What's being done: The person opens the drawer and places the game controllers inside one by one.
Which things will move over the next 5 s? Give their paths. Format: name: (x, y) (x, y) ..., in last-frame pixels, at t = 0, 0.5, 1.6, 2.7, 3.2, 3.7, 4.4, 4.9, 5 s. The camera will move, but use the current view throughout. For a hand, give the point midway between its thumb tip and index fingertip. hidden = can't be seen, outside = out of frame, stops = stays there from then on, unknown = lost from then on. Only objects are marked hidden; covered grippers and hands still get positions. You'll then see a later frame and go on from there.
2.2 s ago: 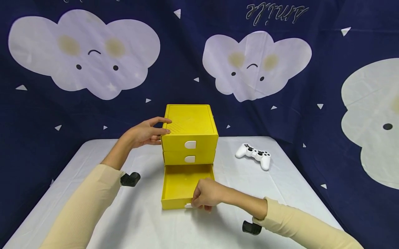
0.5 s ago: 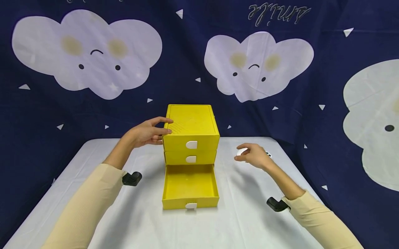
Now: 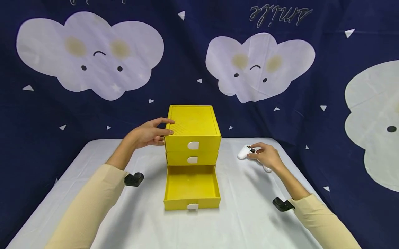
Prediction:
right hand: (251, 151) (260, 150) (265, 154) (262, 157) (261, 158) (261, 158) (257, 156) (252, 161) (250, 162)

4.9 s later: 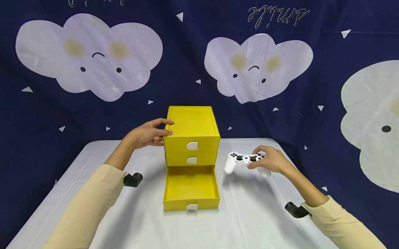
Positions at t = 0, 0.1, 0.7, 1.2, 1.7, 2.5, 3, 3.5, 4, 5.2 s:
white game controller: (246, 160) (245, 161) (233, 165) (219, 169) (204, 173) (194, 178) (192, 179) stops
right hand: (251, 161) (249, 162) (238, 166) (225, 171) (210, 174) (198, 179) (196, 180) (196, 181) (197, 183) (203, 178)

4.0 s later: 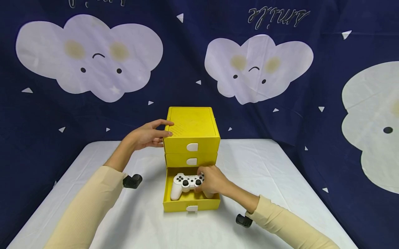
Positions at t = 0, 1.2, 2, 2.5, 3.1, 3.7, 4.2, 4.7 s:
yellow drawer with white handle: (191, 197) (191, 197) (191, 197) (191, 198) (191, 197) (191, 194) (191, 191) (191, 187)
right hand: (197, 184) (203, 179) (211, 181) (212, 184) (212, 185) (212, 182) (212, 180) (212, 175)

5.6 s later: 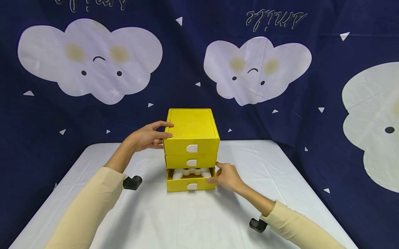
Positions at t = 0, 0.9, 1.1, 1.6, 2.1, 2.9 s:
yellow drawer with white handle: (191, 182) (191, 178) (191, 177) (191, 175) stops

